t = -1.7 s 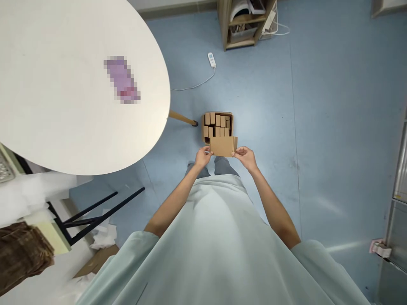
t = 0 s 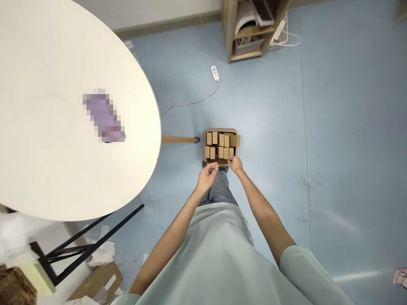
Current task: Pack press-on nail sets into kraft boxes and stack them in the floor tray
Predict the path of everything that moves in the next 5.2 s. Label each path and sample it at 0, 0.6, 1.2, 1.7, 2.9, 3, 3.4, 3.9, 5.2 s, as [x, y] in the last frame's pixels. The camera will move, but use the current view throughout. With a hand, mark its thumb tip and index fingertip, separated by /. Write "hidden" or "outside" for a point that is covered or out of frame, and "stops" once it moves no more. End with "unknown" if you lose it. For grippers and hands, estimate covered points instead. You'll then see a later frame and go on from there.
left hand: [219, 168]/[219, 164] [205, 202]/[206, 193] [87, 297]/[102, 267] outside outside outside outside outside outside
right hand: [228, 161]/[226, 161] [225, 186]/[225, 186] [102, 285]/[124, 265] outside outside outside outside outside outside

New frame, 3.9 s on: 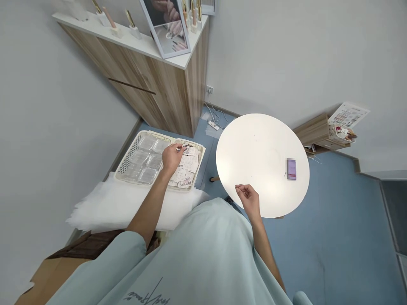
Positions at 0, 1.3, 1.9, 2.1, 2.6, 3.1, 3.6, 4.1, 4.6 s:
card of dark press-on nails: [181, 148] [267, 185] [262, 185] [263, 188] [265, 193] [259, 187] [264, 183] [264, 179] [266, 182]
left hand: [185, 147]/[184, 147] [272, 182]/[265, 176] [266, 185]/[255, 177] [263, 184]/[255, 179] [268, 190]/[264, 179] [266, 185]/[255, 176] [263, 183]/[255, 177] [266, 183]/[256, 181] [264, 183]/[255, 183]
right hand: [237, 188]/[238, 190] [274, 190]/[268, 192] [268, 195]/[265, 197] [269, 194]/[267, 196] [271, 197]/[267, 202] [265, 194]/[262, 196] [270, 189]/[266, 192] [270, 186]/[266, 189] [276, 177]/[271, 182]

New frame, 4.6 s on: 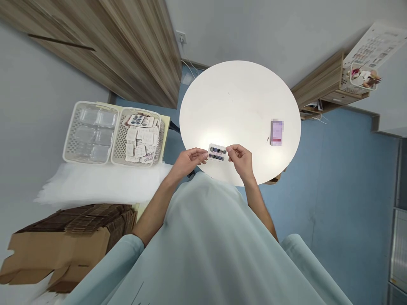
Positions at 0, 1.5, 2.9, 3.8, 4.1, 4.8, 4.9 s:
card of dark press-on nails: [218, 153] [210, 166] [201, 156] hidden hidden hidden hidden
left hand: [210, 154]/[208, 155] [208, 162]/[217, 156] [197, 159]/[197, 154] [128, 158]/[128, 151] [89, 150]/[78, 142] [78, 141]/[78, 135] [71, 140]/[73, 135]
right hand: [227, 146]/[227, 152] [216, 174]/[217, 172] [207, 160]/[206, 161] [163, 160]/[168, 160] [136, 160]/[144, 161] [139, 162]/[145, 164] [140, 163]/[146, 164]

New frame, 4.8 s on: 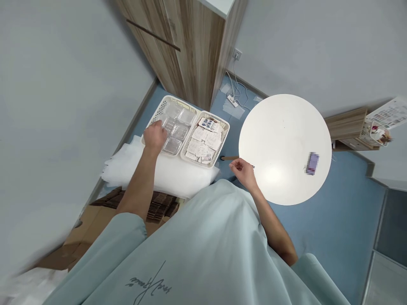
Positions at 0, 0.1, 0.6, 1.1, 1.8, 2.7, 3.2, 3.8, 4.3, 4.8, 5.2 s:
card of dark press-on nails: hidden hidden hidden hidden [262, 168] [262, 168] [262, 168] [250, 165] [278, 167] [280, 177] [273, 183]
clear hinged plastic case: [165, 125] [164, 126] [228, 143] [275, 171] [282, 182] [282, 176] [264, 174] [240, 170] [255, 168] [274, 171] [273, 175]
left hand: [163, 129]/[162, 123] [161, 128]/[161, 123] [230, 146]/[222, 142] [286, 176]/[273, 169] [297, 191]/[284, 174] [287, 192]/[279, 170] [271, 179]/[263, 165] [243, 175]/[238, 163] [259, 173]/[254, 161] [281, 178]/[273, 163] [282, 181]/[274, 167]
right hand: [231, 165]/[231, 167] [232, 166]/[232, 168] [251, 166]/[251, 163] [273, 179]/[278, 173] [288, 192]/[288, 188] [296, 173]/[286, 173] [278, 167]/[271, 168] [251, 170]/[253, 163] [281, 169]/[283, 168] [283, 178]/[283, 175] [277, 183]/[276, 179]

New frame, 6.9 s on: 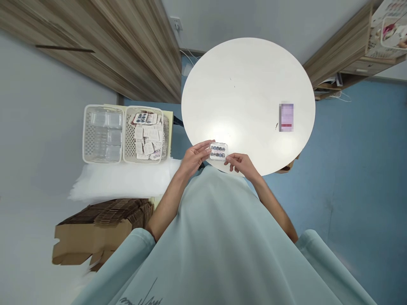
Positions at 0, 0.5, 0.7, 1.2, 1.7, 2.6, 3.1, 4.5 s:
card of dark press-on nails: [218, 152] [215, 150] [211, 149] [206, 144] [203, 146] stops
clear hinged plastic case: [218, 152] [215, 150] [211, 149] [206, 144] [203, 146] stops
white basket of nail cards: [144, 135] [144, 135] [144, 135] [144, 135] [144, 135] [144, 135] [145, 135] [154, 133]
left hand: [213, 149]/[214, 141] [210, 154]/[208, 147] [207, 153]/[205, 147] [201, 149]/[201, 146] [191, 156]/[192, 154] [141, 181]/[143, 177] [120, 187]/[128, 185] [112, 161]/[107, 161]
right hand: [226, 157]/[225, 161] [220, 155]/[221, 160] [216, 154]/[218, 159] [211, 150]/[210, 154] [205, 151]/[209, 157] [158, 171]/[162, 173] [155, 162]/[161, 166] [158, 148]/[163, 147]

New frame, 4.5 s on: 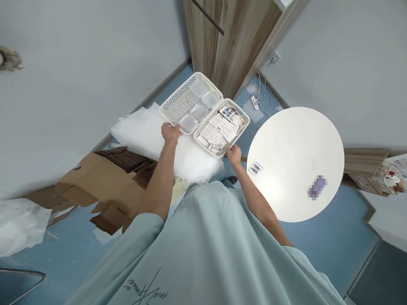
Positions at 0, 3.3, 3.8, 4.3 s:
white basket of nail cards: [222, 128] [225, 122] [225, 122] [230, 126]
left hand: [179, 127]/[175, 123] [187, 126]/[180, 122] [190, 157]/[187, 154] [201, 163]/[204, 162]
right hand: [226, 146]/[226, 145] [229, 138]/[233, 139] [220, 139]/[224, 131] [206, 155]/[211, 149]

